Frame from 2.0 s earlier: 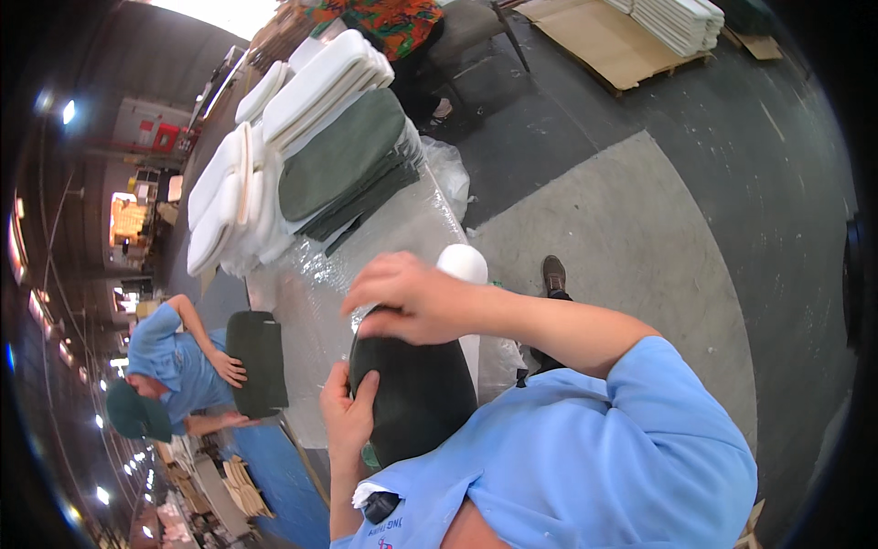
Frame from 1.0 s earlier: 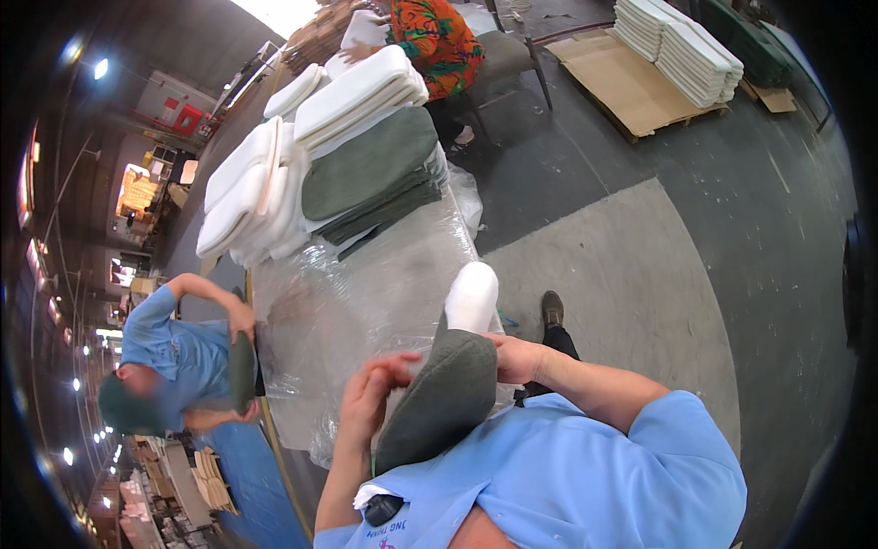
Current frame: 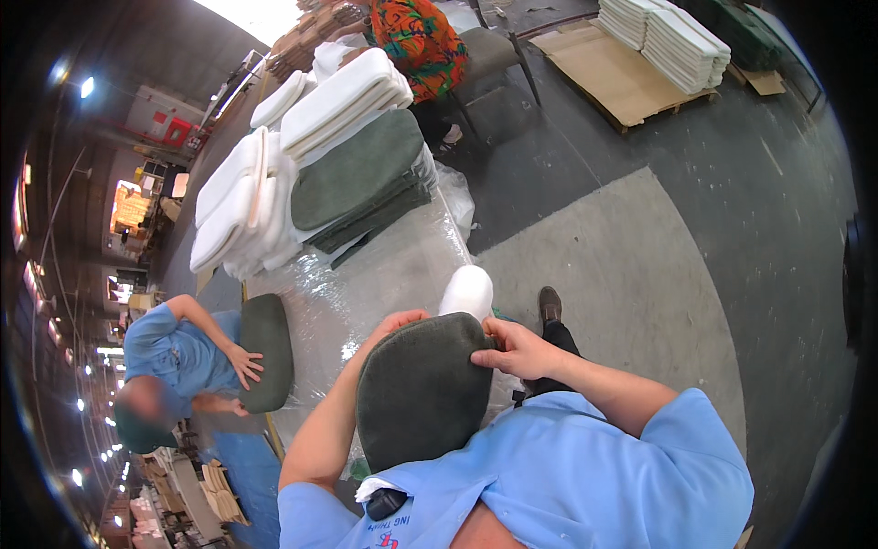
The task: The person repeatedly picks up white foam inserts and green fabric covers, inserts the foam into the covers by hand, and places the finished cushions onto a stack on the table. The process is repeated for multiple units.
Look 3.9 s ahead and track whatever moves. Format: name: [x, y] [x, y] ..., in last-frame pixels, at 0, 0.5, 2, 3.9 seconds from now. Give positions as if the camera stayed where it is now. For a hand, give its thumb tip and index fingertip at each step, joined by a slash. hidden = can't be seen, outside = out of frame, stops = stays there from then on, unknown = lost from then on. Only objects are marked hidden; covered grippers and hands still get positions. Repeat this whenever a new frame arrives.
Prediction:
green fabric cushion cover: [423, 391] [440, 395] [420, 381] [423, 397]
left hand: [434, 331]/[436, 332] [440, 347]/[441, 352] [465, 312]/[468, 327] [472, 337]/[451, 334]
right hand: [473, 358]/[476, 349] [476, 359]/[477, 349] [478, 320]/[482, 309] [475, 338]/[474, 341]

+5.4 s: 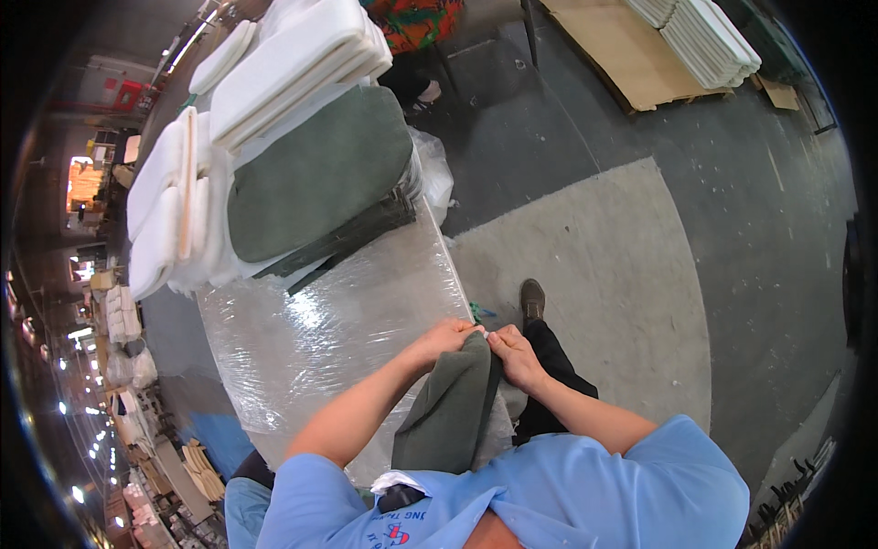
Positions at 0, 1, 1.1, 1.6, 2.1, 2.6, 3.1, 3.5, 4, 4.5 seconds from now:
green fabric cushion cover: [450, 409] [489, 407] [489, 410] [442, 479] [363, 420] [440, 442] [481, 431] [493, 438] [490, 417] [475, 411]
white foam insert: [480, 329] [485, 334] [488, 336] [443, 431] [267, 423] [374, 390] [481, 347] [466, 377] [467, 357] [477, 333]
left hand: [484, 328]/[479, 345] [443, 372]/[440, 371] [445, 386]/[442, 380] [383, 454]/[390, 454] [378, 447]/[374, 428] [429, 398]/[439, 381] [456, 390]/[458, 389] [467, 397]/[460, 396] [467, 379]/[465, 373] [452, 368]/[453, 364]
right hand: [487, 335]/[483, 345] [513, 336]/[500, 330] [522, 336]/[513, 323] [483, 466]/[431, 473] [401, 432]/[383, 393] [460, 501]/[453, 469] [535, 349]/[530, 347] [474, 369]/[472, 369] [468, 350]/[471, 343] [507, 334]/[480, 334]

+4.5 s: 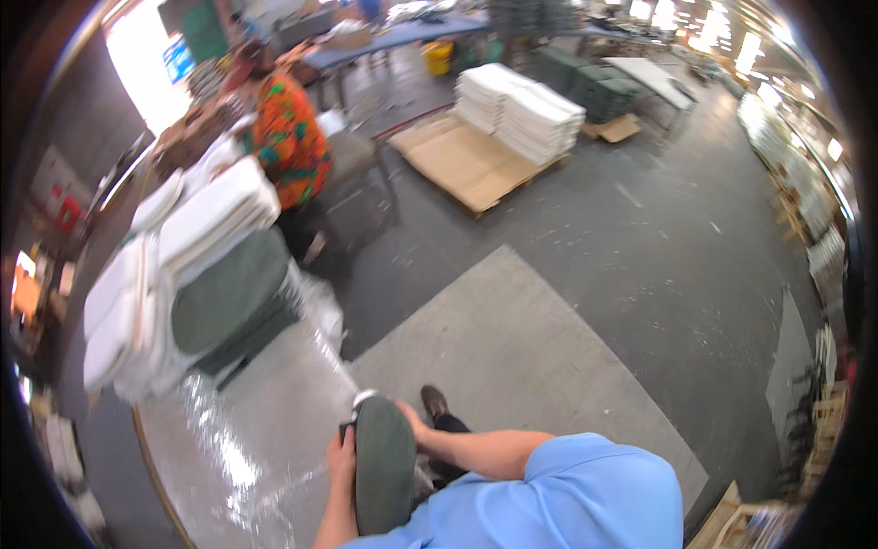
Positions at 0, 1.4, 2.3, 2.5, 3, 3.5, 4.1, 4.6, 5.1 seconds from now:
green fabric cushion cover: [384, 467] [409, 459] [394, 470] [378, 469] [376, 464] [390, 458] [423, 462] [425, 460] [415, 459]
white foam insert: [364, 398] [383, 401] [387, 413] [381, 415] [380, 414] [374, 403] [407, 399] hidden hidden
left hand: [349, 427]/[353, 430] [365, 421]/[366, 431] [358, 409]/[359, 422] [350, 410]/[351, 422] [353, 411]/[347, 417] [368, 411]/[363, 418] [395, 398]/[390, 410] [394, 402]/[393, 412] [388, 407]/[386, 414]
right hand: [387, 393]/[369, 402] [408, 392]/[397, 417] [392, 428]/[392, 444] [391, 419]/[387, 438] [394, 418]/[395, 427] [376, 398]/[376, 400] [411, 395]/[416, 402] [406, 409]/[409, 413] [400, 407]/[402, 410]

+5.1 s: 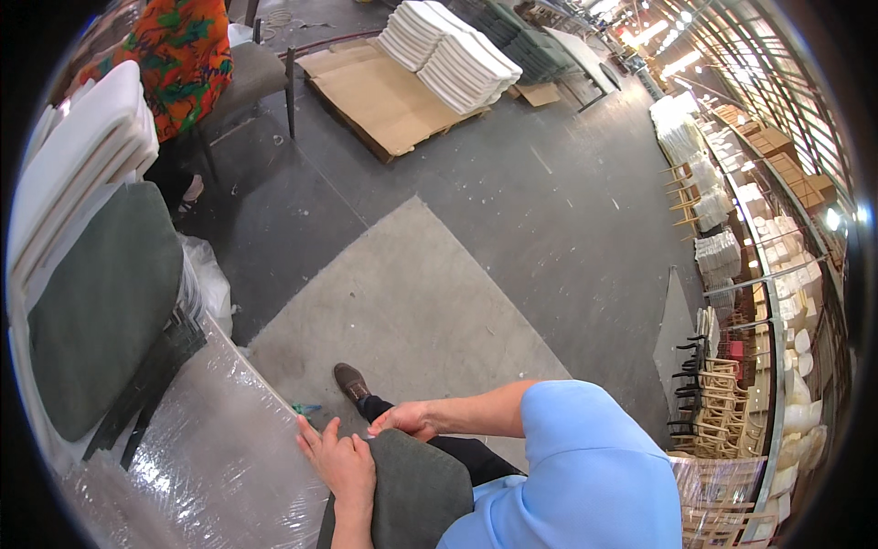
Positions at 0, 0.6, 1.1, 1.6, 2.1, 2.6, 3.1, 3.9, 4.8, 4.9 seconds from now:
green fabric cushion cover: [412, 494] [411, 486] [412, 484] [404, 503] [405, 503] [381, 518] [379, 529] [376, 516] outside outside
left hand: [356, 439]/[352, 446] [373, 429]/[368, 430] [393, 418]/[404, 429] [362, 413]/[381, 427] [330, 445]/[336, 428] [317, 514]/[332, 507] [313, 515]/[330, 510] [310, 509]/[316, 501] outside outside
right hand: [366, 433]/[370, 436] [357, 435]/[360, 449] [370, 432]/[367, 443] [388, 407]/[379, 419] [398, 416]/[362, 434] [341, 407]/[325, 433] [372, 418]/[345, 430] [326, 406]/[326, 424] [390, 513]/[352, 477] [392, 512]/[362, 486]

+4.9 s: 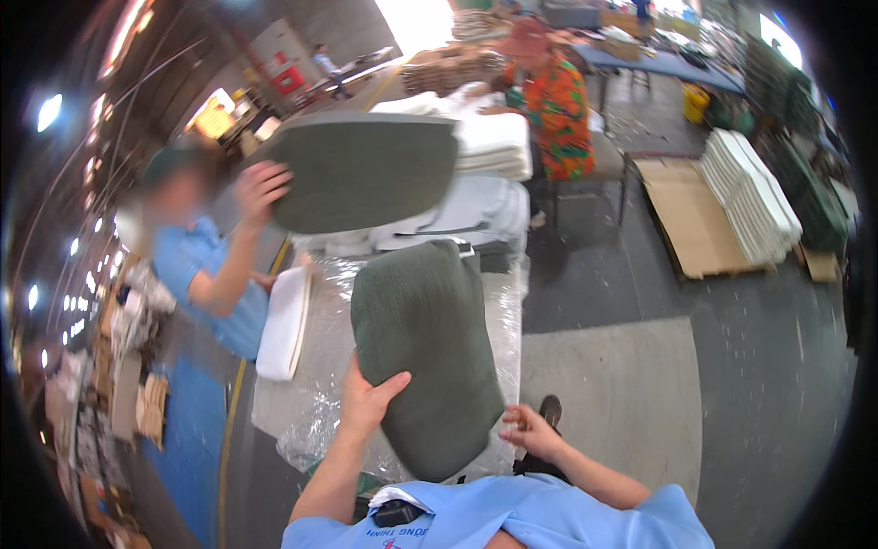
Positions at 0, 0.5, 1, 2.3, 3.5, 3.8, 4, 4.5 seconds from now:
green fabric cushion cover: [425, 360] [475, 423] [480, 429] [499, 440] [501, 442] [512, 471] [514, 474] [516, 480]
left hand: [408, 374]/[384, 341] [455, 445]/[445, 405] [552, 358]/[547, 363] [547, 427]/[543, 421] [556, 429]/[543, 424] [567, 431]/[553, 432] [565, 430]/[551, 433] [559, 433]/[544, 434]
right hand: [500, 433]/[504, 409] [517, 410]/[519, 412] [528, 410]/[520, 408] [548, 431]/[536, 426] [553, 422]/[533, 418] [560, 432]/[541, 430] [564, 427]/[546, 428] [548, 436]/[534, 438]

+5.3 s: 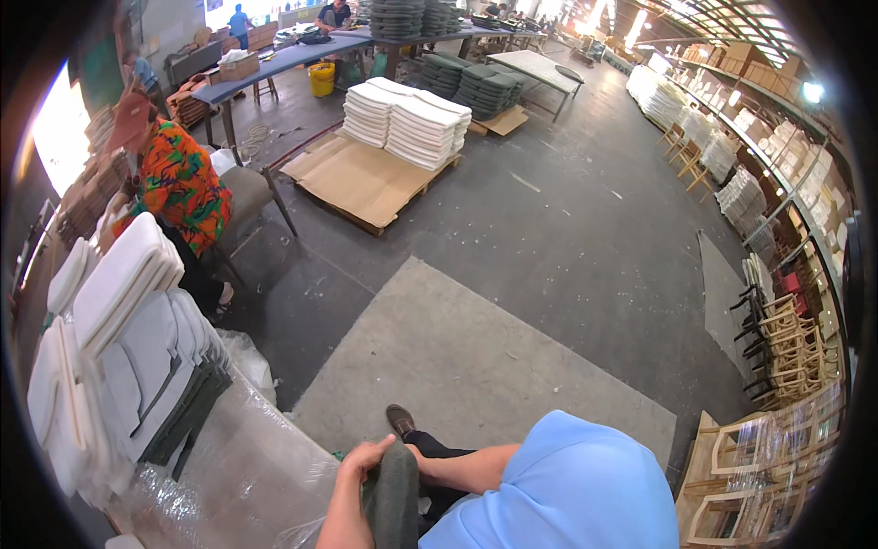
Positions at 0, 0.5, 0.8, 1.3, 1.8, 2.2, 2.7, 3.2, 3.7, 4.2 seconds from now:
green fabric cushion cover: [394, 497] [416, 491] [428, 493] [401, 493] [359, 491] [361, 487] [362, 480] [363, 484] [348, 497] [345, 503]
left hand: [392, 435]/[386, 455] [399, 440]/[396, 454] [401, 444]/[401, 457] [358, 430]/[357, 432] [368, 534]/[326, 504] [368, 512]/[317, 491] [381, 512]/[337, 491] unknown
right hand: [385, 443]/[376, 448] [397, 445]/[390, 449] [404, 448]/[399, 450] [393, 449]/[388, 451] [354, 435]/[355, 437] [339, 409]/[323, 423] [343, 406]/[335, 433] [349, 402]/[346, 432] [308, 405]/[307, 446] [281, 461]/[293, 466]

